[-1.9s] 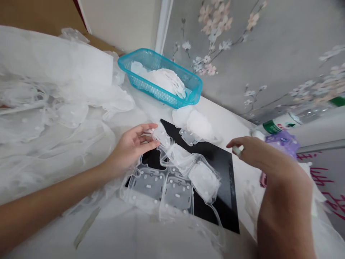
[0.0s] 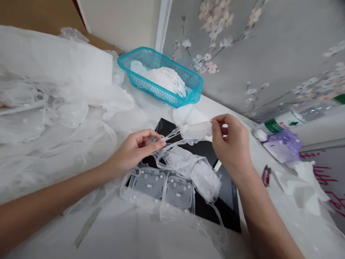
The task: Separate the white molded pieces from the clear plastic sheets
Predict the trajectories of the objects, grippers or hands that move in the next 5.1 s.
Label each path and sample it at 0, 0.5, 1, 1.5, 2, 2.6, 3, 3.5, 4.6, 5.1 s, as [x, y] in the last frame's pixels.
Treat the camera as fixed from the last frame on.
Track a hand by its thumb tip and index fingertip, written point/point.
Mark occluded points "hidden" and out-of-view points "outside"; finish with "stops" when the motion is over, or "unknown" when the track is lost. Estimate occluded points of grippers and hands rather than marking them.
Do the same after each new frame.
white molded piece: [196, 130] [204, 122] [189, 127] [161, 134] [161, 138] [175, 143] [181, 143] [187, 142] [186, 131] [186, 131]
left hand: [164, 142]/[161, 144] [149, 146]/[134, 149] [147, 146]/[142, 144] [156, 142]/[163, 150] [144, 157]/[138, 163] [163, 140]/[159, 144] [168, 148]/[157, 155] [166, 154]/[154, 160] [162, 151]/[164, 140] [167, 154]/[165, 158]
right hand: [215, 123]/[212, 127] [220, 122]/[220, 125] [202, 127]/[195, 131] [172, 144]/[178, 142] [172, 140]/[168, 147] [172, 149]/[173, 145] [174, 141]/[176, 150] [181, 137]/[182, 146] [180, 150]/[176, 154] [176, 153]/[173, 157]

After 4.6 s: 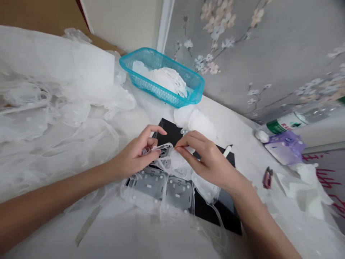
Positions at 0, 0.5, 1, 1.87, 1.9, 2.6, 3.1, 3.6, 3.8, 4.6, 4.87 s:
clear molded plastic sheet: [170, 180] [170, 180] [169, 181] [170, 178] [170, 178] [174, 173] [177, 174] [177, 176] [176, 177] [172, 176] [172, 175]
white molded piece: [180, 161] [178, 163] [177, 161] [179, 162] [179, 162] [188, 145] [192, 142] [192, 145] [187, 141] [169, 147] [168, 145]
left hand: [163, 151]/[165, 140] [168, 154]/[165, 158] [164, 152]/[161, 158] [142, 123]/[142, 123] [142, 124]/[142, 123] [147, 140]/[154, 124] [168, 167]/[167, 159] [170, 164]/[173, 150] [172, 162]/[172, 151] [174, 155]/[176, 152] [172, 156]/[175, 151]
right hand: [181, 150]/[177, 154] [177, 153]/[173, 157] [177, 148]/[175, 153] [206, 129]/[209, 120] [201, 136]/[202, 126] [206, 126]/[211, 128] [211, 125]/[208, 125] [193, 147]/[193, 146] [192, 147]/[191, 150] [182, 153]/[177, 148] [180, 154]/[175, 148]

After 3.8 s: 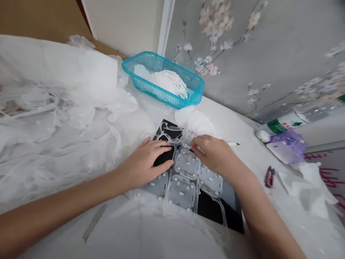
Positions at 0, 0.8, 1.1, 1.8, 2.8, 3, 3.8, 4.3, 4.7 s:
white molded piece: [189, 140] [171, 146] [170, 144] [167, 145] [187, 140] [182, 143] [215, 122] [219, 122] hidden
white molded piece: [187, 165] hidden hidden hidden hidden hidden [173, 160] [172, 155] [172, 157]
left hand: [174, 161]/[174, 150] [176, 153]/[178, 151] [175, 155]/[177, 150] [176, 157]/[175, 152] [172, 150]/[169, 161] [168, 141]/[165, 161] [167, 146]/[161, 162] [165, 136]/[162, 148] [164, 134]/[164, 147]
right hand: [194, 147]/[193, 149] [184, 152]/[179, 147] [182, 153]/[177, 147] [187, 149]/[180, 151] [201, 133]/[198, 135] [192, 139]/[189, 139] [226, 115]/[221, 121] [235, 119]/[229, 115] [179, 163]/[175, 154]

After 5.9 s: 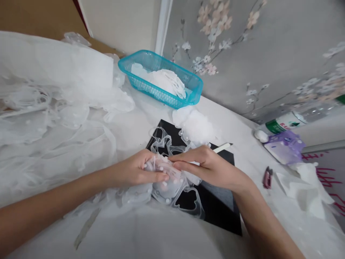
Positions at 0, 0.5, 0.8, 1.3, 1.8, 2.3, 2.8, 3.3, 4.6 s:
clear molded plastic sheet: [169, 180] [169, 175] [168, 175] [170, 175] [172, 175] [169, 176] [165, 176] [164, 177] [160, 174]
white molded piece: [165, 165] [164, 157] [165, 155] [198, 134] [237, 118] [228, 121] [194, 139] [185, 151] [192, 144]
left hand: [170, 179]/[173, 186] [170, 171]/[173, 172] [170, 171]/[171, 173] [166, 180]/[173, 179] [167, 178]/[172, 177] [148, 180]/[146, 180] [170, 158]/[168, 154] [164, 148]/[160, 159] [167, 154]/[141, 167]
right hand: [178, 167]/[167, 170] [182, 149]/[175, 150] [184, 147]/[177, 148] [216, 125]/[209, 128] [249, 113]/[244, 118] [238, 116]/[234, 121] [197, 132]/[187, 139] [175, 153]/[174, 153] [182, 145]/[180, 141]

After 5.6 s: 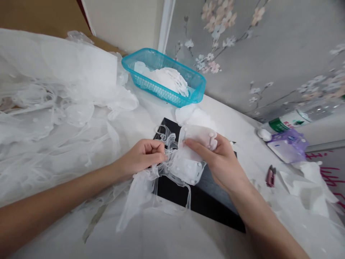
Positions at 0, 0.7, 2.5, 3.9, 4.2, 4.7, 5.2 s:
clear molded plastic sheet: [166, 171] [167, 170] [187, 170] [188, 165] [188, 165] [185, 167] [184, 170]
white molded piece: [198, 141] [208, 133] hidden hidden hidden hidden hidden
white molded piece: hidden hidden [162, 169] [178, 139] [174, 143] [167, 145] [168, 145]
left hand: [169, 157]/[153, 159] [165, 166]/[150, 165] [172, 184]/[176, 155] [169, 149]/[167, 152] [168, 149]/[168, 152] [172, 158]/[172, 159] [172, 156]/[172, 160]
right hand: [188, 141]/[187, 139] [212, 125]/[211, 127] [245, 150]/[251, 149] [196, 138]/[206, 140] [195, 141]/[199, 135] [178, 155]/[175, 153] [185, 149]/[182, 153]

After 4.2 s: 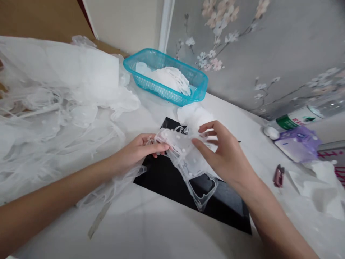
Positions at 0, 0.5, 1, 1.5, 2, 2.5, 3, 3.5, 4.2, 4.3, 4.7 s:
clear molded plastic sheet: [190, 164] [187, 166] [185, 169] [187, 170] [186, 169] [185, 167] [183, 167] [184, 170] [183, 169] [183, 169] [183, 166]
white molded piece: [175, 142] [168, 145] [169, 145] [177, 142] [188, 135] [198, 131] [193, 136] [186, 146] [186, 148] [186, 147] [198, 139]
left hand: [169, 148]/[170, 152] [173, 157]/[174, 158] [173, 155]/[173, 159] [168, 153]/[168, 159] [165, 146]/[151, 156] [160, 144]/[153, 158] [156, 138]/[151, 145] [168, 145]/[167, 142] [172, 145]/[169, 150] [171, 144]/[169, 149] [164, 135]/[162, 140]
right hand: [196, 139]/[201, 134] [179, 154]/[176, 152] [186, 148]/[183, 153] [195, 140]/[195, 144] [208, 130]/[208, 133] [215, 124]/[216, 128] [210, 130]/[210, 133] [199, 137]/[198, 143] [187, 139]/[186, 143] [188, 137]/[188, 142] [203, 128]/[204, 133]

